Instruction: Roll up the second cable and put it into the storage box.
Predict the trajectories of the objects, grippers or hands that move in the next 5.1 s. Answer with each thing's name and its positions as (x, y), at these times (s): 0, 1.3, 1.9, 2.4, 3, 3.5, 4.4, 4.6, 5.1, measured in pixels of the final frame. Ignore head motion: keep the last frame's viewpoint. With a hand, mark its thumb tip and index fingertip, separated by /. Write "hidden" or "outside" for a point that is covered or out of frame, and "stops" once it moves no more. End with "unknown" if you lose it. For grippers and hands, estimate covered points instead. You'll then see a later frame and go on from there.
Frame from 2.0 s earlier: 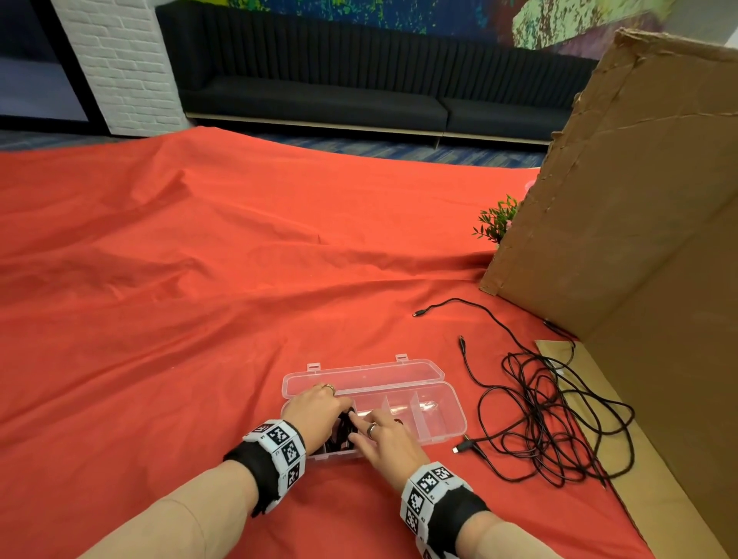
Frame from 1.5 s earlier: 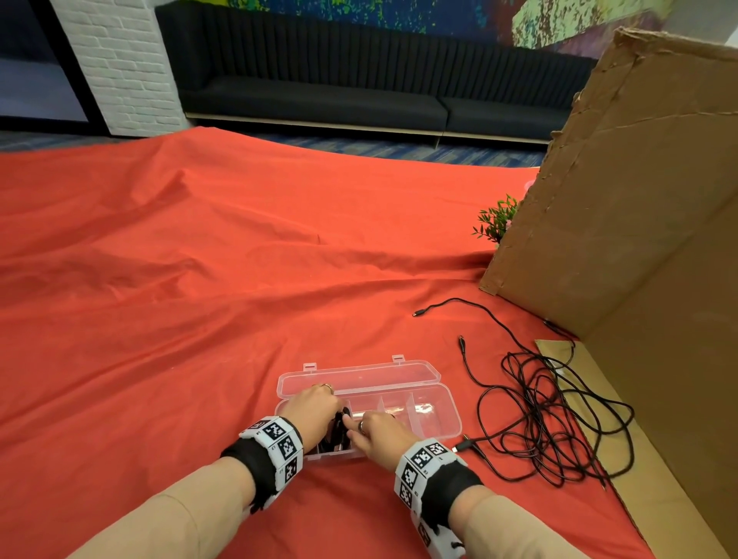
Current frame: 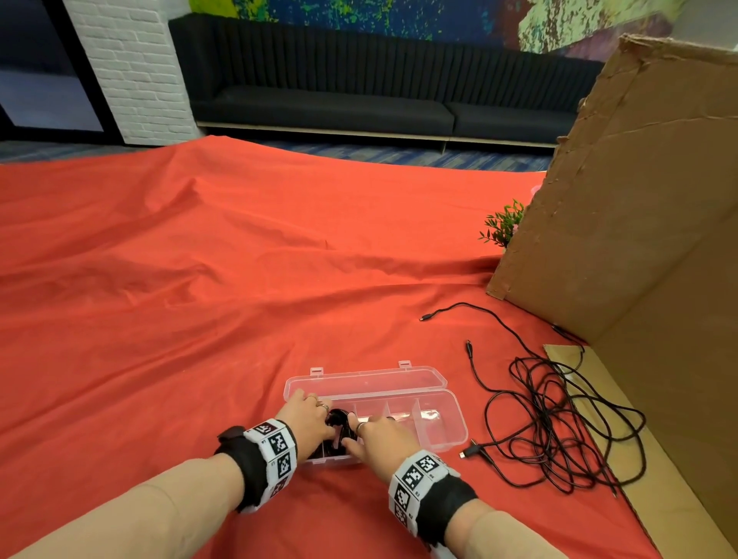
left hand: (319, 434)/(332, 428) (310, 419)/(347, 402) (313, 418)/(350, 406) (307, 418)/(350, 407) (312, 415)/(348, 404) (328, 419)/(353, 408) (334, 416)/(358, 409) (334, 416)/(346, 411) (338, 415)/(355, 414)
right hand: (344, 435)/(354, 418) (349, 432)/(356, 422) (339, 442)/(353, 441) (339, 443)/(365, 459) (357, 435)/(350, 418) (350, 422)/(361, 424) (356, 424)/(356, 425) stops

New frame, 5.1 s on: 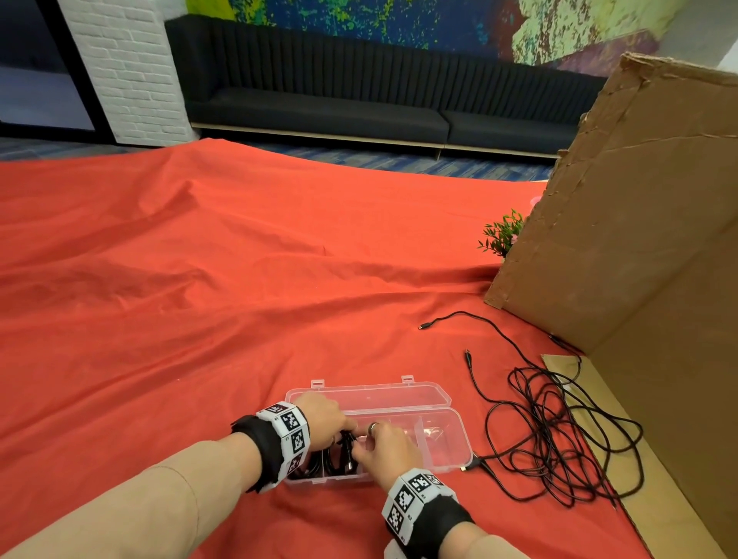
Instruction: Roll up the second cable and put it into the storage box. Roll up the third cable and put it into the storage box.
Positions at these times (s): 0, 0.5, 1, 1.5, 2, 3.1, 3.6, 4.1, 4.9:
long black cable: (555, 433) (555, 433) (555, 433) (555, 433) (555, 433) (562, 430) (575, 438) (575, 440) (561, 445)
left hand: (338, 427)/(355, 426) (327, 427)/(334, 430) (327, 421)/(340, 418) (343, 428)/(345, 425) (322, 417)/(338, 424) (326, 420)/(337, 405) (393, 360)/(401, 381) (372, 312)/(399, 323) (354, 300)/(368, 296)
right hand: (355, 439)/(351, 440) (357, 439)/(357, 446) (354, 453)/(356, 456) (349, 449)/(345, 440) (355, 448)/(355, 446) (490, 437)/(481, 429) (418, 360)/(399, 352) (412, 354)/(404, 372) (345, 405)/(358, 411)

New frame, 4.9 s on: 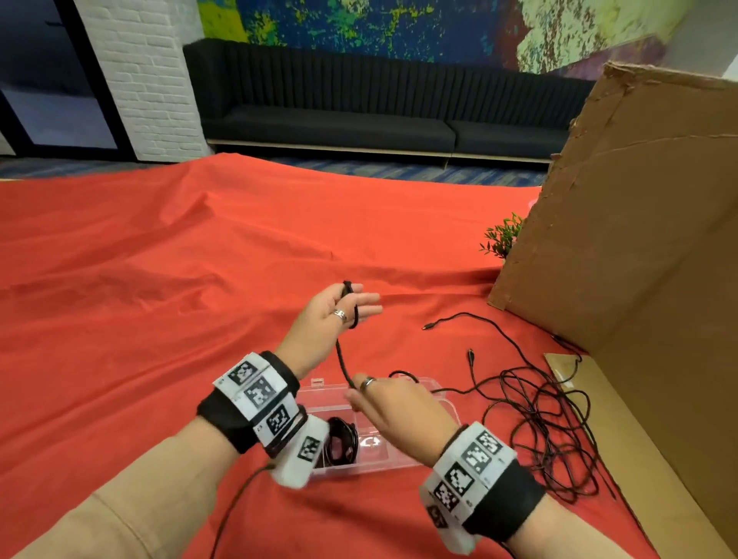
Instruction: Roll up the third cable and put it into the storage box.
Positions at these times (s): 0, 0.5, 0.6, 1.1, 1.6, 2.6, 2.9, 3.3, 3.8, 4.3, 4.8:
long black cable: (540, 421) (362, 298) (359, 310) (358, 301) (363, 342) (378, 299) (371, 292) (358, 299) (350, 314) (372, 258) (378, 305)
left hand: (353, 293)/(366, 290) (370, 284)/(385, 286) (364, 303)/(368, 309) (362, 280)/(385, 287) (374, 308)/(382, 344) (379, 284)/(401, 285) (385, 295)/(390, 288) (376, 326)/(359, 306) (367, 329)/(353, 333) (382, 250)/(392, 248) (390, 291)/(400, 303)
right hand: (344, 388)/(357, 396) (351, 371)/(360, 373) (352, 367)/(365, 371) (375, 338)/(379, 342) (390, 315)/(394, 319) (383, 336)/(388, 330) (366, 352)/(385, 361) (417, 332)/(431, 354) (501, 268)/(509, 276) (375, 359)/(392, 368) (429, 304)/(438, 313)

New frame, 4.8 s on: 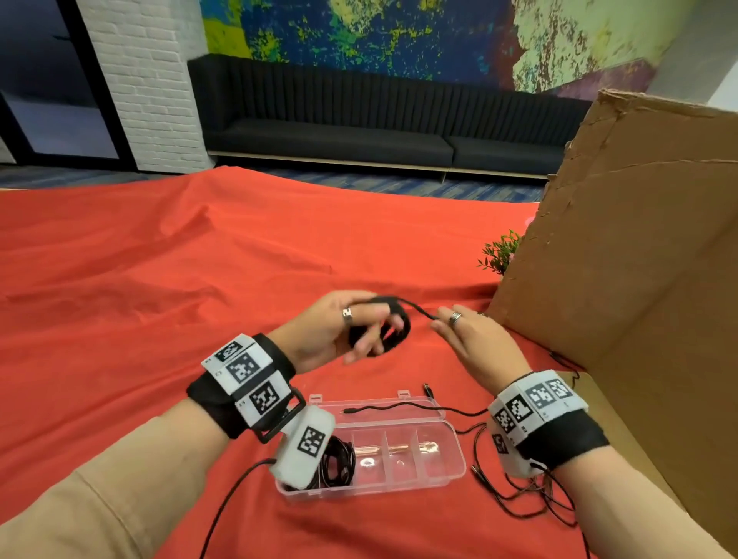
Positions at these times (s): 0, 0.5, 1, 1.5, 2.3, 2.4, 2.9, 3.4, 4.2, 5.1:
long black cable: (379, 325) (396, 303) (330, 250) (288, 238) (308, 255) (313, 254) (361, 278) (376, 265) (382, 350) (365, 286)
left hand: (391, 310)/(401, 322) (401, 332)/(396, 307) (336, 279)/(336, 259) (305, 258)/(289, 243) (325, 278)/(320, 257) (332, 274)/(327, 253) (381, 290)/(380, 271) (384, 258)/(395, 255) (395, 374)/(396, 361) (372, 272)/(382, 275)
right hand: (429, 324)/(438, 331) (408, 347)/(424, 363) (425, 343)/(432, 359) (486, 293)/(476, 312) (503, 324)/(503, 329) (484, 308)/(491, 281) (406, 293)/(419, 271) (365, 321)/(363, 332) (415, 293)/(421, 300) (378, 364)/(388, 371)

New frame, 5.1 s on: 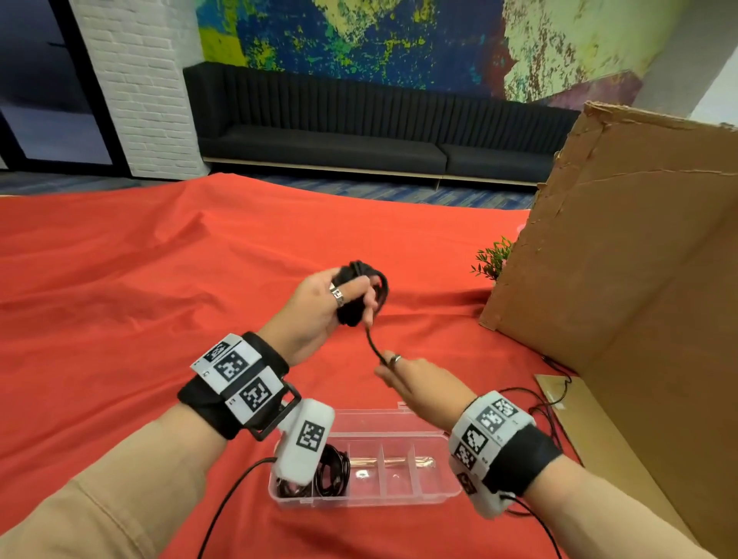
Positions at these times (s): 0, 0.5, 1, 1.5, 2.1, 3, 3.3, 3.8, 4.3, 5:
long black cable: (360, 293) (368, 338) (347, 343) (354, 334) (360, 333) (363, 323) (359, 323) (357, 324) (347, 351) (363, 392)
left hand: (366, 279)/(376, 282) (381, 334)/(381, 341) (358, 325)/(359, 324) (353, 312)/(365, 321) (356, 318)/(363, 318) (366, 315)/(373, 310) (364, 303)/(371, 311) (347, 303)/(362, 301) (338, 331)/(342, 344) (359, 378)/(371, 388)
right hand: (372, 369)/(382, 376) (387, 316)/(399, 338) (380, 320)/(385, 334) (390, 326)/(382, 341) (349, 349)/(362, 304) (389, 322)/(385, 308) (387, 305)/(383, 313) (401, 311)/(390, 316) (357, 393)/(366, 386) (366, 425)/(368, 391)

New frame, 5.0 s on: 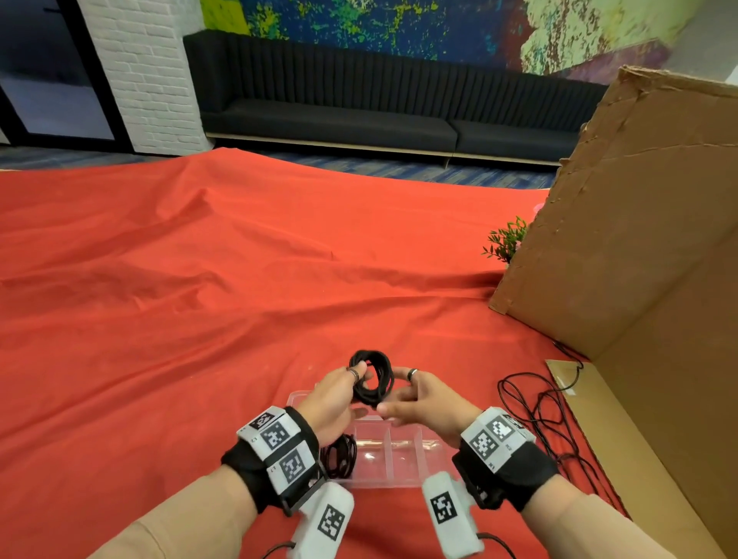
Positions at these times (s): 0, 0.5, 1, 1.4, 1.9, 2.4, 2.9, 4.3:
long black cable: (371, 377) (375, 427) (379, 432) (378, 445) (372, 448) (372, 446) (372, 451) (365, 456)
left hand: (367, 363)/(379, 373) (367, 427)/(350, 405) (359, 445)/(363, 448) (344, 433)/(349, 430) (349, 427)/(356, 417) (358, 452)/(353, 438) (356, 438)/(367, 424) (323, 480)/(349, 446)
right hand: (375, 411)/(376, 375) (383, 447)/(380, 418) (385, 441)/(383, 435) (381, 451)/(387, 453) (375, 448)/(384, 445) (373, 453)/(381, 446) (384, 468)/(379, 437) (388, 462)/(376, 463)

